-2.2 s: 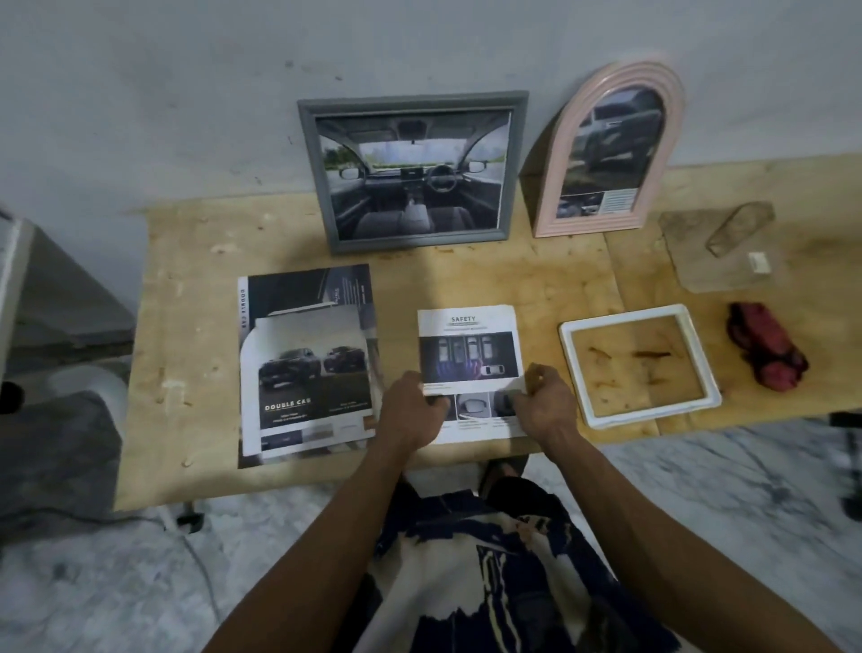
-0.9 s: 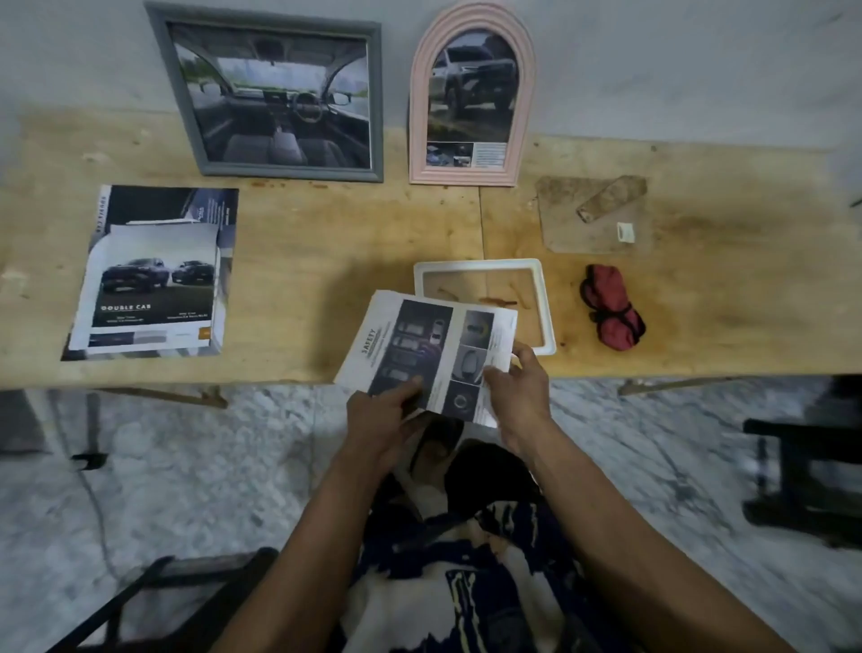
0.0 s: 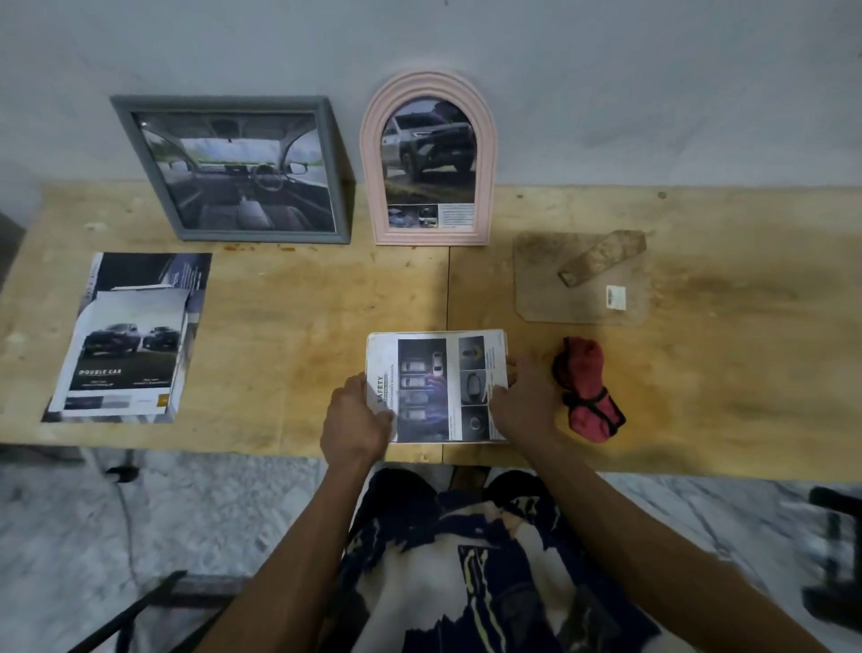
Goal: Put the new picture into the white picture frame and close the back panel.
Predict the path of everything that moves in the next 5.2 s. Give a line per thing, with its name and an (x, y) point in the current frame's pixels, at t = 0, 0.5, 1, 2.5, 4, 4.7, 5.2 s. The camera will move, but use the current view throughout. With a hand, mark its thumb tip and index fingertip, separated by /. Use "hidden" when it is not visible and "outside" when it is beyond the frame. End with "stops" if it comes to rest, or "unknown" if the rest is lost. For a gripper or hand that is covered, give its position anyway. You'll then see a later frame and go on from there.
car brochure picture: (438, 388) (436, 388) (437, 385) (399, 396) (399, 396) hidden hidden
brown back panel with stand: (580, 277) (580, 277) (580, 277) (567, 287) (474, 387) (437, 387) (435, 387)
left hand: (391, 411)/(366, 381) (402, 412)/(372, 370) (400, 412)/(376, 371) (537, 298)/(502, 284) (365, 396)/(372, 388) (369, 385)/(370, 392) (424, 419)/(401, 347)
right hand: (508, 386)/(501, 374) (492, 403)/(498, 359) (487, 408)/(501, 365) (619, 259)/(633, 277) (485, 367)/(533, 363) (455, 372)/(508, 366) (457, 390)/(478, 343)

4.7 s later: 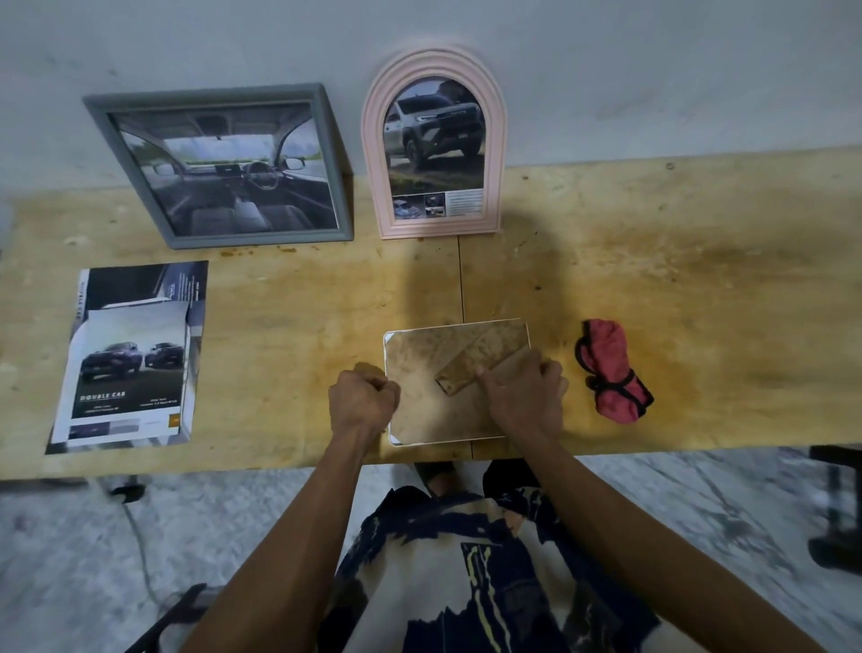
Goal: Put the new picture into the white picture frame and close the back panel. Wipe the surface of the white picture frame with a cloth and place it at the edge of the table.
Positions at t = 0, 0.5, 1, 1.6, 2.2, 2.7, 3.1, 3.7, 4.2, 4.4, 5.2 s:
white picture frame: (459, 382) (459, 382) (459, 382) (459, 382) (459, 382) (461, 380) (445, 312) (466, 363) (476, 362) stops
red cloth with black trim: (613, 370) (613, 370) (613, 370) (613, 370) (613, 370) (613, 370) (613, 370) (613, 370) (613, 370) (613, 370) (576, 347)
left hand: (392, 387)/(392, 393) (452, 417)/(420, 345) (440, 422)/(419, 342) (424, 422)/(407, 346) (401, 431)/(391, 357) (398, 395)/(396, 383) (379, 277)/(391, 293) (410, 373)/(414, 367) (434, 386)/(437, 366) (432, 389)/(436, 370) (432, 358)/(417, 353)
right hand: (480, 366)/(531, 355) (483, 384)/(499, 334) (477, 385)/(496, 334) (496, 419)/(500, 343) (494, 415)/(489, 353) (480, 450)/(479, 394) (504, 358)/(498, 337) (526, 372)/(512, 363) (534, 369)/(530, 385) (534, 370)/(527, 366) (582, 329)/(583, 305)

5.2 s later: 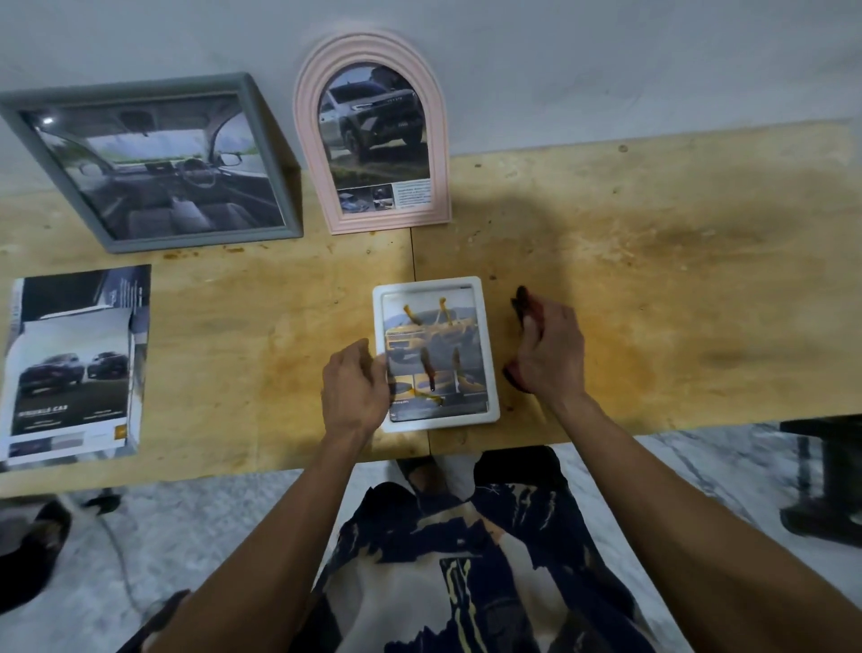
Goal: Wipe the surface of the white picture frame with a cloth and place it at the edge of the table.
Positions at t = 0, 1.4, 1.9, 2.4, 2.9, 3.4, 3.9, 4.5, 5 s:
red cloth with black trim: (529, 337) (406, 341) (423, 353) (444, 401) (414, 311) (403, 308) (406, 389) (430, 329) (455, 331)
left hand: (382, 355)/(370, 350) (376, 349)/(371, 318) stops
right hand: (533, 318)/(535, 294) (417, 372)/(398, 330) (432, 377)/(419, 348) (445, 398)/(425, 393) (417, 340)/(425, 300) (411, 325)/(403, 297) (418, 409)/(400, 390) (440, 345)/(428, 317) (473, 327)/(471, 307)

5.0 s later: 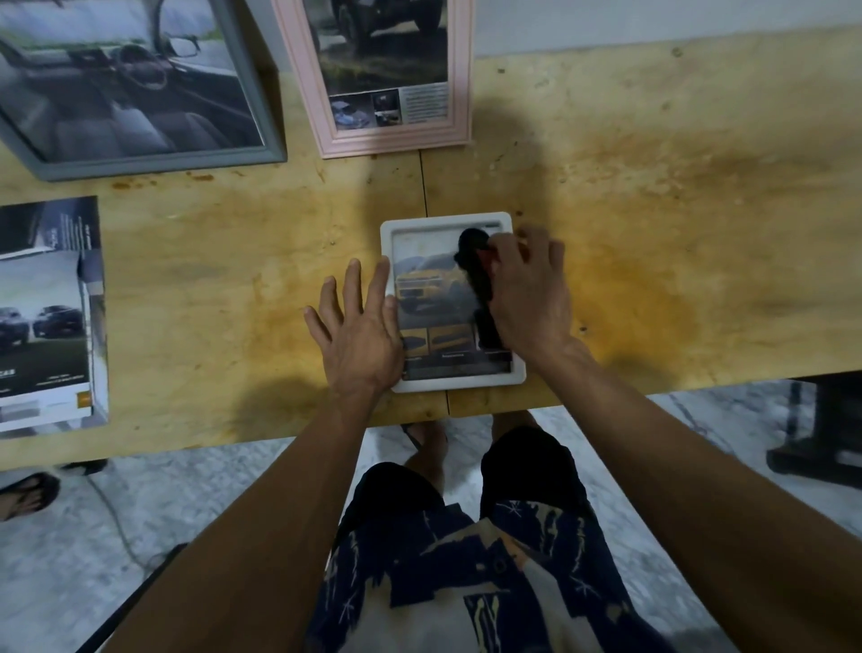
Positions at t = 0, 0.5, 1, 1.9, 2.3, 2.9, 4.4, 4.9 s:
car brochure picture: (451, 302) (451, 302) (451, 302) (451, 302) (451, 302) (451, 304) (596, 142) (603, 36)
white picture frame: (451, 302) (451, 302) (451, 302) (451, 302) (451, 302) (451, 304) (596, 142) (603, 36)
red cloth with black trim: (480, 276) (407, 263) (442, 295) (540, 359) (619, 270) (624, 299) stops
left hand: (387, 296)/(380, 262) (387, 297)/(380, 259) (391, 294)/(384, 261) (392, 292)/(384, 260) (397, 299)/(380, 259) (390, 314)/(376, 310) (537, 180)/(529, 137) (545, 68)/(550, 29)
right hand: (501, 271)/(499, 247) (417, 292)/(419, 252) (459, 326)/(459, 286) (536, 356)/(544, 340) (603, 310)/(607, 258) (519, 313)/(521, 299) (686, 142)/(685, 120) (691, 42)/(691, 14)

